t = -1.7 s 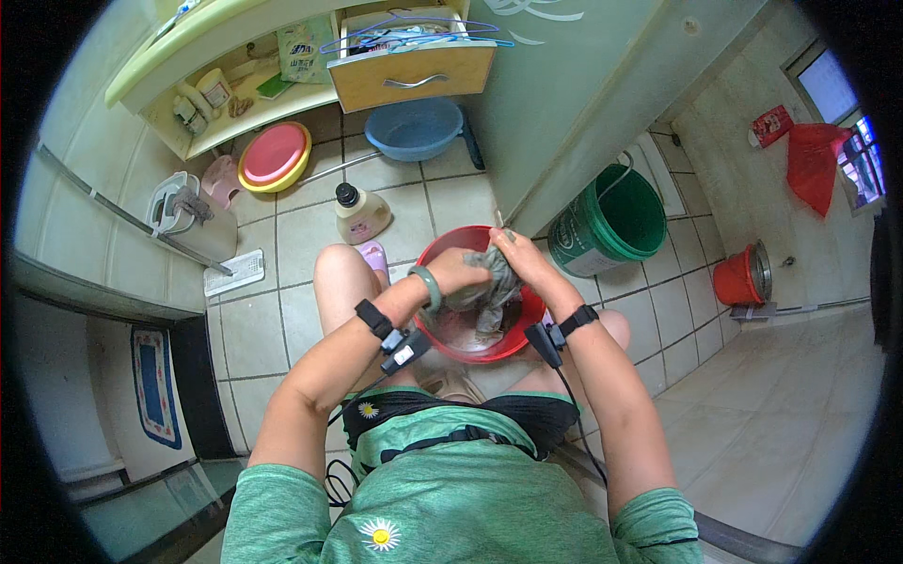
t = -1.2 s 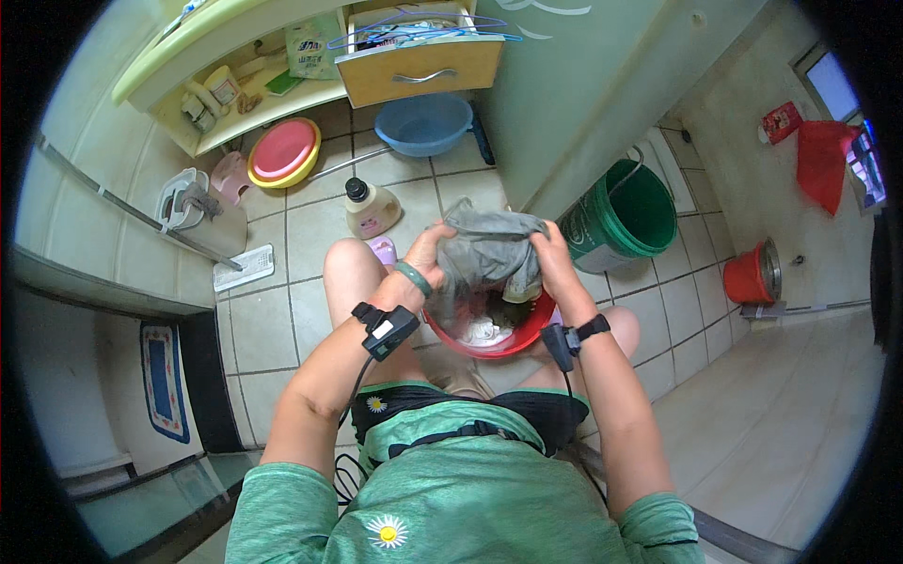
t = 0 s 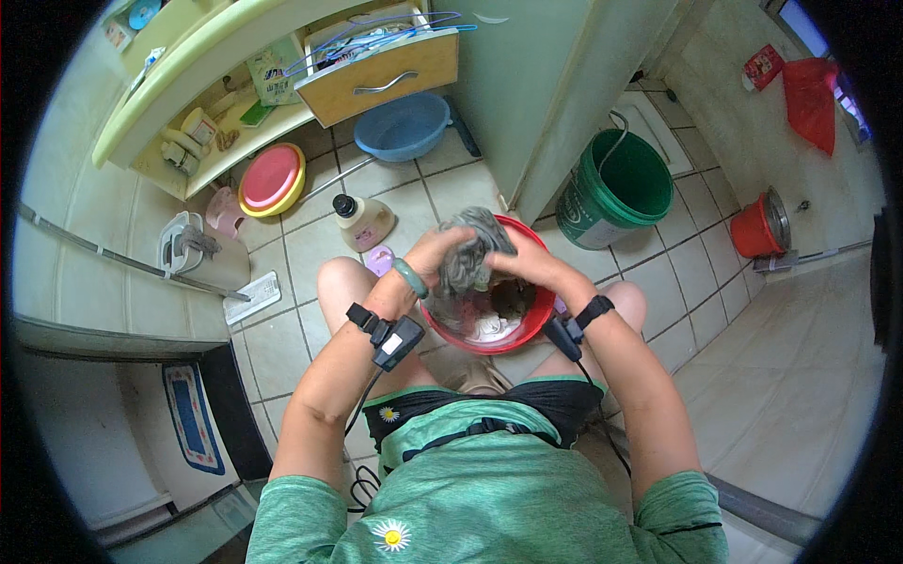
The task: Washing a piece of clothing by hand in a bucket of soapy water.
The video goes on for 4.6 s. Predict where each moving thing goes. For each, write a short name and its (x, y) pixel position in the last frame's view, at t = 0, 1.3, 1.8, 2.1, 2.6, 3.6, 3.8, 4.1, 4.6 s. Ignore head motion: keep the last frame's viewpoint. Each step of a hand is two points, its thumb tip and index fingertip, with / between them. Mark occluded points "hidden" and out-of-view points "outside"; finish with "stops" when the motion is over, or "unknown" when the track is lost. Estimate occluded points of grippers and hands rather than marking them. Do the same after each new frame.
gray wet garment: (468, 254) (496, 263) (491, 261) (490, 264) (480, 302) (467, 276) (461, 269) (474, 258) (483, 296)
left hand: (476, 232)/(483, 233) (480, 263)/(466, 221) (463, 213)/(469, 211) (452, 236)/(464, 224) (462, 232)/(475, 246) (479, 236)/(477, 241) (462, 209)/(469, 213) (423, 206)/(433, 210) (474, 230)/(487, 240)
right hand: (489, 252)/(490, 229) (515, 204)/(506, 222) (529, 228)/(514, 228) (521, 232)/(517, 218) (471, 256)/(480, 256) (488, 245)/(481, 238) (483, 282)/(487, 259) (525, 231)/(520, 228) (488, 236)/(496, 248)

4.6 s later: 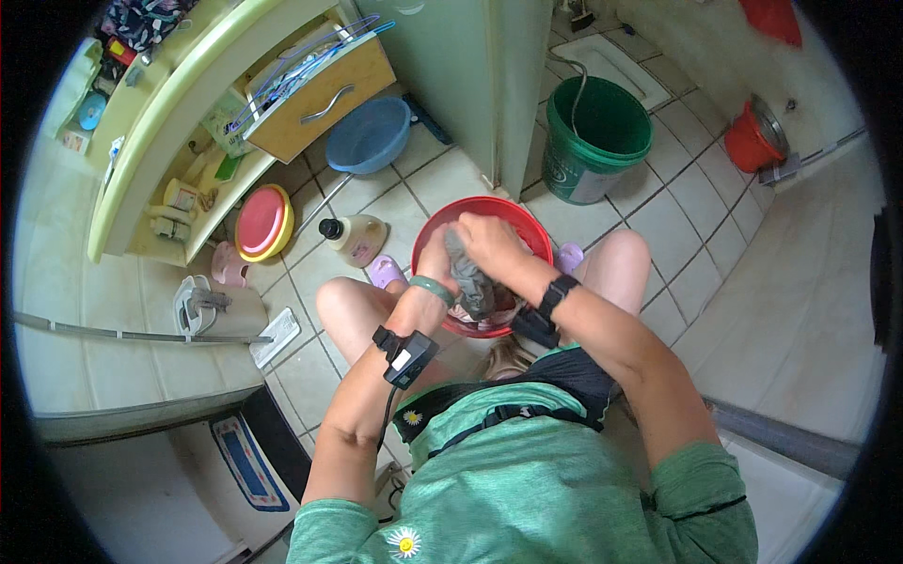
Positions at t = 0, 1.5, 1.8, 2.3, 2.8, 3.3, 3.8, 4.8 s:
gray wet garment: (471, 282) (473, 288) (433, 278) (476, 248) (438, 243) (437, 292) (461, 282) (439, 250)
left hand: (445, 220)/(461, 225) (445, 231)/(462, 231) (421, 247)/(436, 248) (481, 252)/(463, 207) (392, 180)/(408, 178) (414, 229)/(437, 230) (440, 234)/(460, 233) (383, 230)/(396, 220)
right hand: (454, 223)/(468, 231) (447, 242)/(454, 229) (431, 278)/(430, 260) (465, 222)/(464, 211) (469, 260)/(465, 238) (417, 274)/(414, 256) (444, 238)/(456, 232) (473, 221)/(467, 209)

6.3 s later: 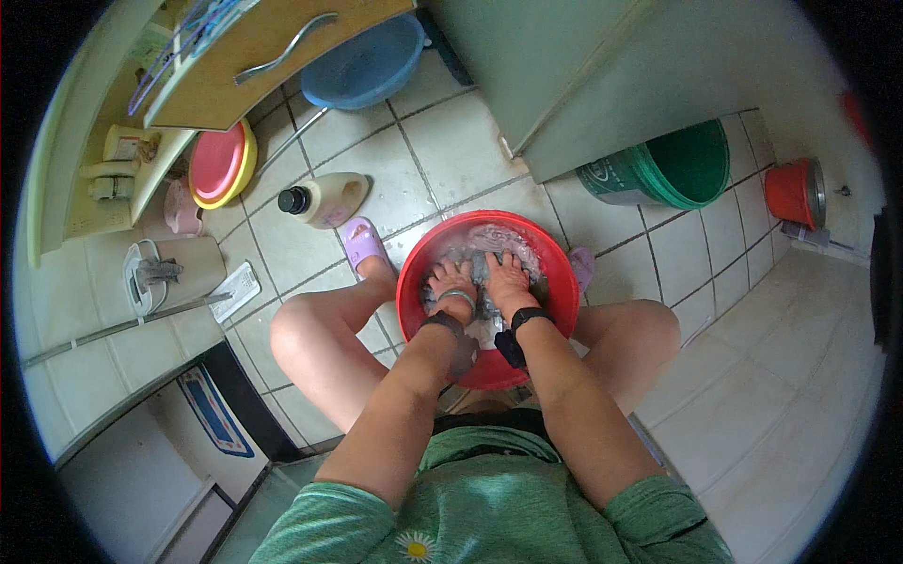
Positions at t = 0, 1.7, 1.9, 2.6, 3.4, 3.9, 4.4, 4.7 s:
gray wet garment: (480, 282) (445, 282) (481, 285) (473, 290) (478, 297) (493, 294) (486, 279) (480, 279)
left hand: (469, 282)/(461, 258) (462, 252)/(488, 257) (480, 253)/(501, 258) (446, 234)/(476, 239) (463, 243)/(480, 250) (502, 246)/(522, 256) (472, 273)/(489, 258) (441, 269)/(462, 257)
right hand: (493, 273)/(488, 252) (463, 284)/(475, 277) (481, 258)/(498, 255) (487, 284)/(492, 263) (454, 269)/(469, 263) (507, 243)/(518, 242) (497, 291)/(507, 254) (520, 268)/(521, 230)

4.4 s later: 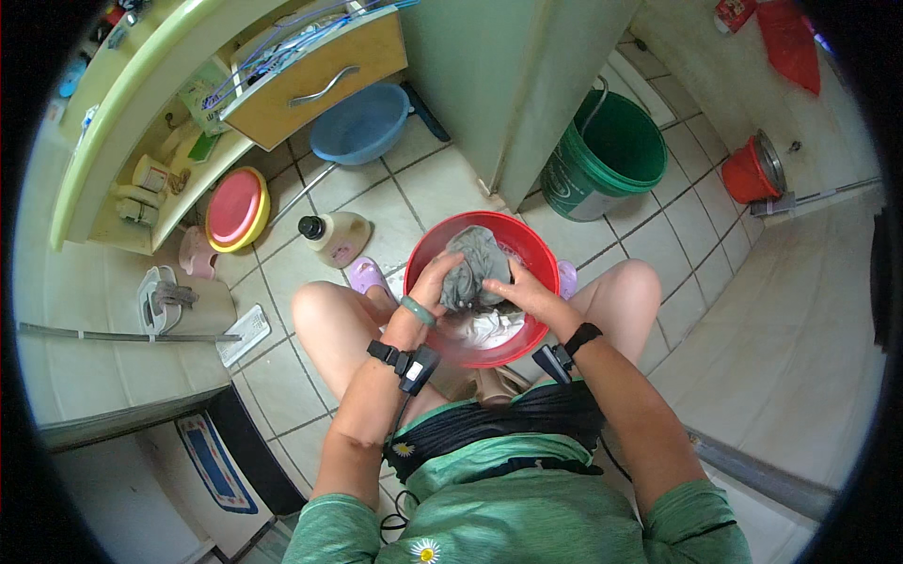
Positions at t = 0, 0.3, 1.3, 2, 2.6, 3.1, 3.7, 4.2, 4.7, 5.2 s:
gray wet garment: (474, 266) (469, 262) (466, 277) (443, 268) (453, 299) (458, 306) (447, 285) (441, 296) (462, 284) (435, 293)
left hand: (461, 252)/(474, 244) (436, 255)/(452, 246) (453, 267)/(462, 256) (452, 231)/(456, 213) (436, 252)/(466, 262) (442, 273)/(463, 275) (431, 260)/(448, 261) (412, 249)/(437, 251) (435, 261)/(455, 269) (408, 254)/(424, 252)
right hand: (485, 277)/(490, 252) (498, 243)/(495, 218) (462, 236)/(469, 238) (465, 301)/(459, 262) (444, 302)/(448, 286) (453, 272)/(460, 271) (470, 287)/(468, 261) (445, 278)/(446, 250) (434, 292)/(440, 291) (464, 294)/(472, 275)

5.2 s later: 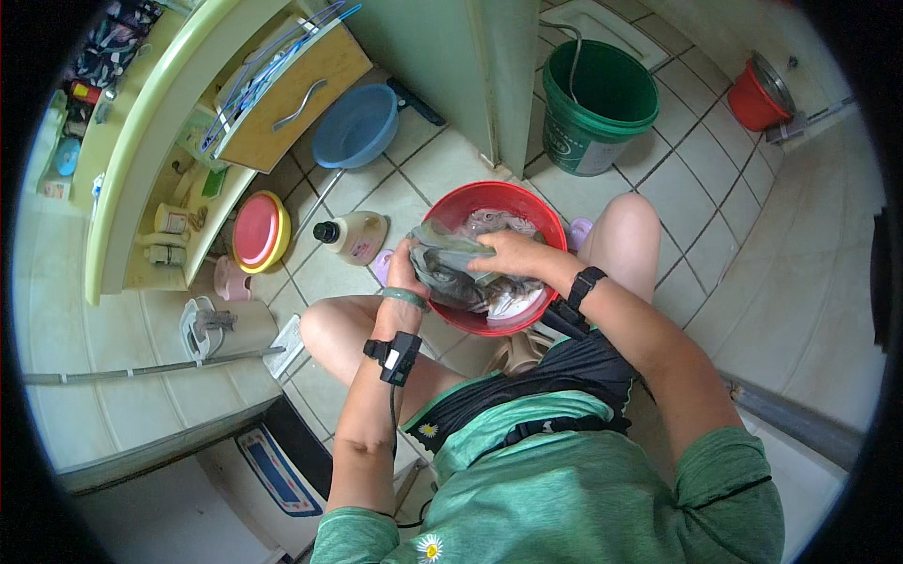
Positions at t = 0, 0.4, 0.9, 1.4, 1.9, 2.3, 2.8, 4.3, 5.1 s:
gray wet garment: (449, 266) (452, 272) (473, 284) (453, 262) (457, 228) (476, 274) (475, 275) (486, 254) (505, 300)
left hand: (417, 234)/(433, 229) (432, 230)/(457, 235) (451, 242)/(472, 241) (454, 243)/(458, 236) (408, 217)/(424, 208) (459, 235)/(478, 235) (448, 232)/(466, 235) (464, 230)/(447, 221) (505, 284)/(503, 286)
right hand: (474, 262)/(482, 244) (436, 275)/(438, 262) (457, 240)/(469, 241) (455, 230)/(455, 217) (481, 192)/(470, 182) (457, 238)/(468, 235) (462, 234)/(476, 233) (487, 219)/(492, 202) (505, 271)/(507, 275)

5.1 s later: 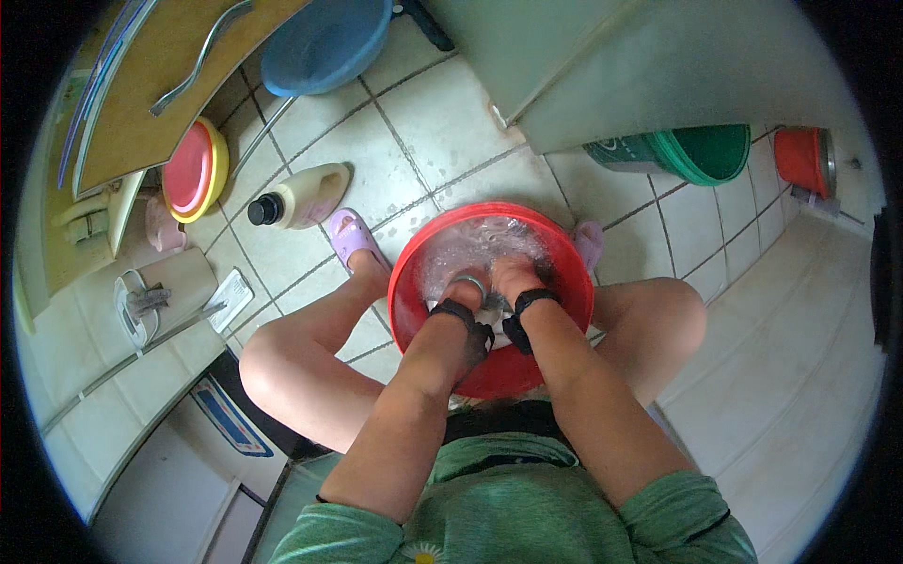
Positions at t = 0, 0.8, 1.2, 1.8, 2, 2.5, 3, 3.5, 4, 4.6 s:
gray wet garment: (488, 293) (498, 287) (509, 284) (471, 306) (510, 310) (511, 283) (464, 328) (470, 313) (517, 274) (479, 317)
left hand: (491, 273)/(487, 269) (482, 298)/(475, 273) (468, 264)/(481, 248) (470, 262)/(487, 261) (508, 271)/(529, 270) (467, 239)/(489, 238) (455, 257)/(475, 258) (447, 262)/(484, 262) (499, 304)/(495, 261) (446, 248)/(478, 250)
right hand: (497, 266)/(498, 267) (517, 323)/(526, 293) (539, 270)/(545, 263) (464, 279)/(471, 278) (518, 278)/(522, 274) (522, 268)/(525, 247) (448, 306)/(461, 296) (470, 301)/(492, 259) (549, 267)/(549, 226) (460, 280)/(481, 257)

